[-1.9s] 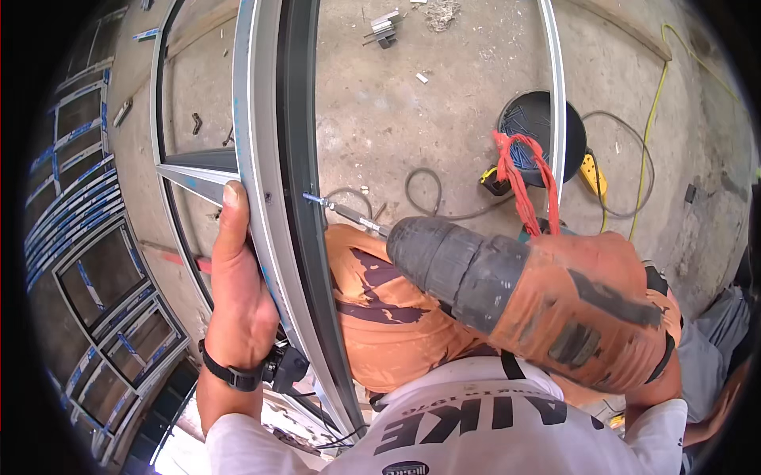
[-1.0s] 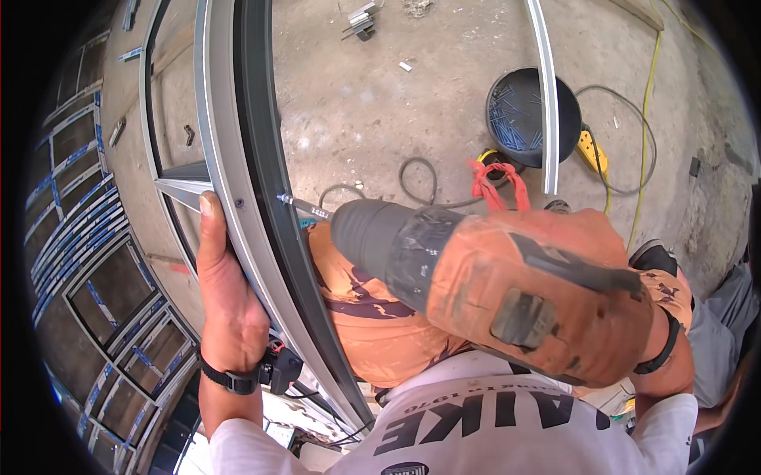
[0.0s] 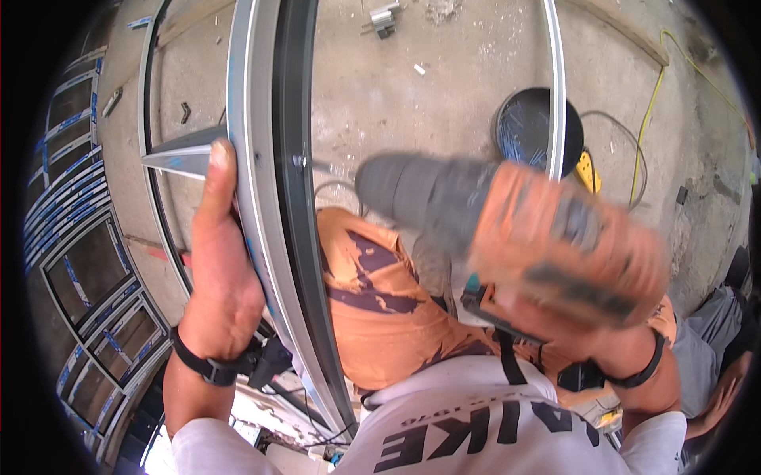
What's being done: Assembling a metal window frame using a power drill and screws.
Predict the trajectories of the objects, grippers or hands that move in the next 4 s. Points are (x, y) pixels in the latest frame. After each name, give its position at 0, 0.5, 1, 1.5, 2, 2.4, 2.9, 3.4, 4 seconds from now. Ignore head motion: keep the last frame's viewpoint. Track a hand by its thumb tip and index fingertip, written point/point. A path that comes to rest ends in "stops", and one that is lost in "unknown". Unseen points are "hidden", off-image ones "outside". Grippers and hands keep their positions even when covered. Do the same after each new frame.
orange cordless drill: (523, 232) (514, 228) (510, 211) (455, 211) (447, 205) (458, 194) stops
aluminium window frame with crossbar: (232, 160) (232, 148) (233, 143) (285, 149) (280, 154) (276, 146) stops
white aluminium trim strip: (558, 83) (558, 83) (558, 83) (558, 83) (558, 83) (548, 49) (575, 75) (443, 57) (419, 52)
claw hammer with wooden handle: hidden hidden (225, 199) (225, 199) (225, 199) (225, 199) (228, 202) (230, 201) (272, 212)
left hand: (219, 149)/(281, 157) (215, 128)/(278, 136) (298, 118)/(337, 129) (392, 142)/(401, 148) (409, 141)/(410, 149) (336, 183)/(318, 177) (255, 165)/(236, 165) (245, 158)/(237, 171) (321, 212)/(315, 215)
right hand: (519, 295)/(516, 248) (505, 275)/(499, 237) (497, 244)/(506, 179) (472, 237)/(470, 176) (459, 236)/(464, 179) (526, 130)/(539, 88) (551, 126)/(580, 95) (445, 115)/(467, 68) (410, 98)/(441, 64)

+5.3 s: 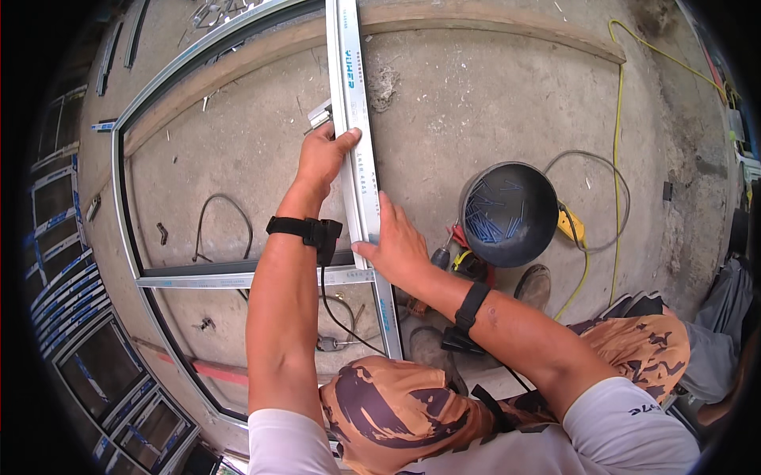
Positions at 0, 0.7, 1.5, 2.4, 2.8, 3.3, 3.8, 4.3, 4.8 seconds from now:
aluminium window frame with crossbar: (244, 280) (244, 280) (244, 280) (244, 280) (244, 280) (244, 280) (244, 280) (244, 280) (268, 259)
white aluminium trim strip: (346, 148) (354, 181) (346, 121) (353, 134) (355, 174) (360, 221) stops
claw hammer with wooden handle: hidden hidden hidden hidden (283, 322) (284, 302) (286, 311) (257, 353) (415, 250)
left hand: (357, 130)/(356, 129) (353, 121)/(355, 123) (344, 72)/(353, 81) (358, 42)/(337, 45) (311, 99)/(290, 89) (280, 297)/(275, 284) (297, 314)/(285, 310) (244, 323)/(245, 318) (279, 267)/(284, 268)
right hand: (361, 246)/(387, 194) (357, 239)/(388, 192) (357, 250)/(386, 203) (357, 254)/(382, 212) (354, 240)/(386, 192) (386, 221)/(404, 176) (381, 259)/(375, 238) (338, 330)/(305, 299) (462, 297)/(427, 253)

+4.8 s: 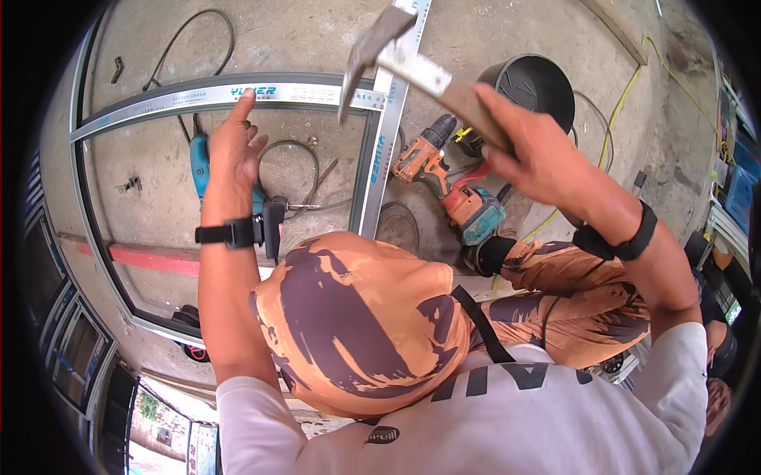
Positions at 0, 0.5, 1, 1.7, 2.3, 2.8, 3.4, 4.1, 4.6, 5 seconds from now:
aluminium window frame with crossbar: (232, 94) (234, 92) (231, 94) (232, 94) (233, 95) (235, 92) (249, 80) (235, 83) (235, 87) (233, 91)
claw hammer with wooden handle: (446, 89) (391, 191) (390, 196) (400, 163) (395, 190) (422, 113) (404, 157) (384, 173) (393, 176) (394, 157)
left hand: (247, 96)/(249, 106) (259, 81)/(264, 82) (254, 81)/(259, 85) (249, 93)/(259, 99) (369, 245)/(337, 211) (377, 237)/(346, 201) (383, 232)/(355, 197) (378, 233)/(347, 200) (376, 234)/(347, 202) (370, 237)/(341, 206)
right hand: (494, 147)/(478, 82) (456, 224)/(409, 171) (452, 226)/(408, 168) (448, 196)/(419, 151) (463, 228)/(417, 177) (483, 175)/(436, 112) (459, 196)/(410, 154) (453, 212)/(400, 169) (462, 213)/(413, 172) (448, 195)/(405, 153)

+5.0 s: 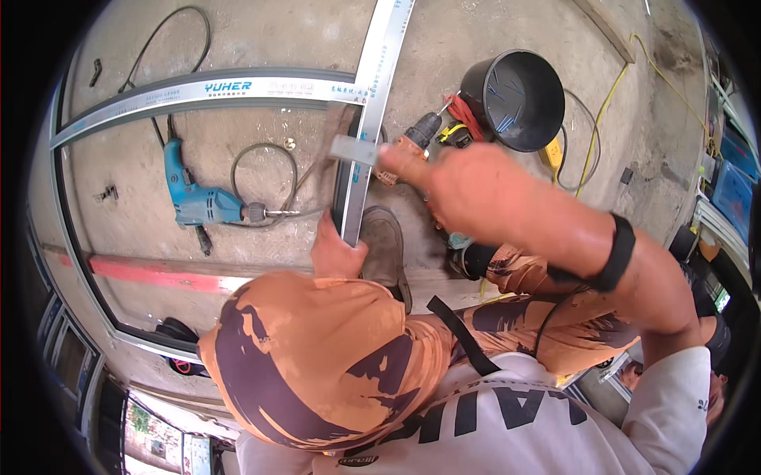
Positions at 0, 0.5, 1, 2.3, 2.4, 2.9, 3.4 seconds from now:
orange cordless drill: (410, 148) (410, 148) (410, 148) (493, 161) (498, 168) (480, 181) (474, 187)
aluminium window frame with crossbar: (214, 89) (212, 102) (221, 96) (247, 88) (242, 85) (154, 83) (186, 65)
claw hammer with wooden handle: (380, 157) (523, 78) (452, 67) (440, 56) stops
left hand: (355, 240)/(325, 209) (349, 242)/(317, 209) (319, 101)/(331, 101) (299, 86)/(310, 94) (281, 81)/(297, 90) (153, 82)/(210, 86) (196, 78)/(232, 76)
right hand: (438, 196)/(393, 152) (505, 77)/(516, 24) (451, 49)/(463, 11) (485, 197)/(482, 157) (492, 205)/(492, 161) (468, 219)/(495, 158) (471, 227)/(486, 169)

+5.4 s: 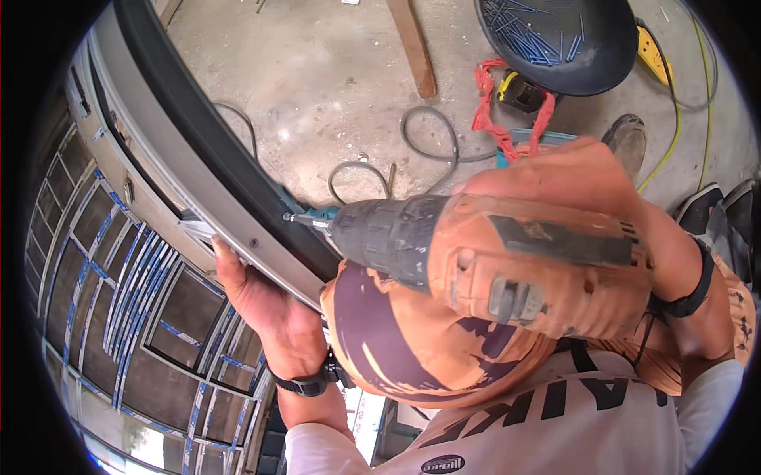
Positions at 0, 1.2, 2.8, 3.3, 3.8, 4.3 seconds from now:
orange cordless drill: (505, 259) (487, 337) hidden hidden hidden hidden
aluminium window frame with crossbar: (214, 228) (218, 232) (281, 154) (260, 162) stops
left hand: (214, 243)/(243, 199) (218, 244)/(249, 202) (333, 128)/(357, 115) (381, 100)/(374, 78) (539, 50)/(536, 48) (535, 54)/(532, 53)
right hand: (502, 258)/(472, 196) (508, 257)/(460, 231) unknown

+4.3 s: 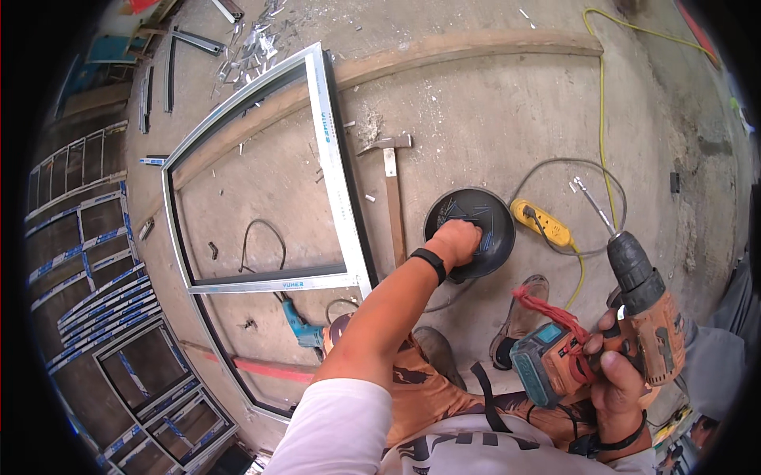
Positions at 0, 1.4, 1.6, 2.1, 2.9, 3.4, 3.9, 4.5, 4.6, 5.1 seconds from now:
orange cordless drill: (636, 332) (626, 332) (633, 378) hidden (139, 137) (77, 158) (68, 234) (103, 303) (106, 310) (129, 301)
left hand: (470, 241)/(470, 240) (250, 360)/(252, 351) (301, 445)/(304, 439) outside outside/(320, 472) (172, 398)/(176, 392) (152, 356)/(157, 355) (128, 323)/(133, 325) (115, 291)/(121, 293) (112, 250)/(117, 251)
right hand: (609, 356)/(616, 307) (602, 377)/(605, 328) (611, 429)/(613, 379) unknown

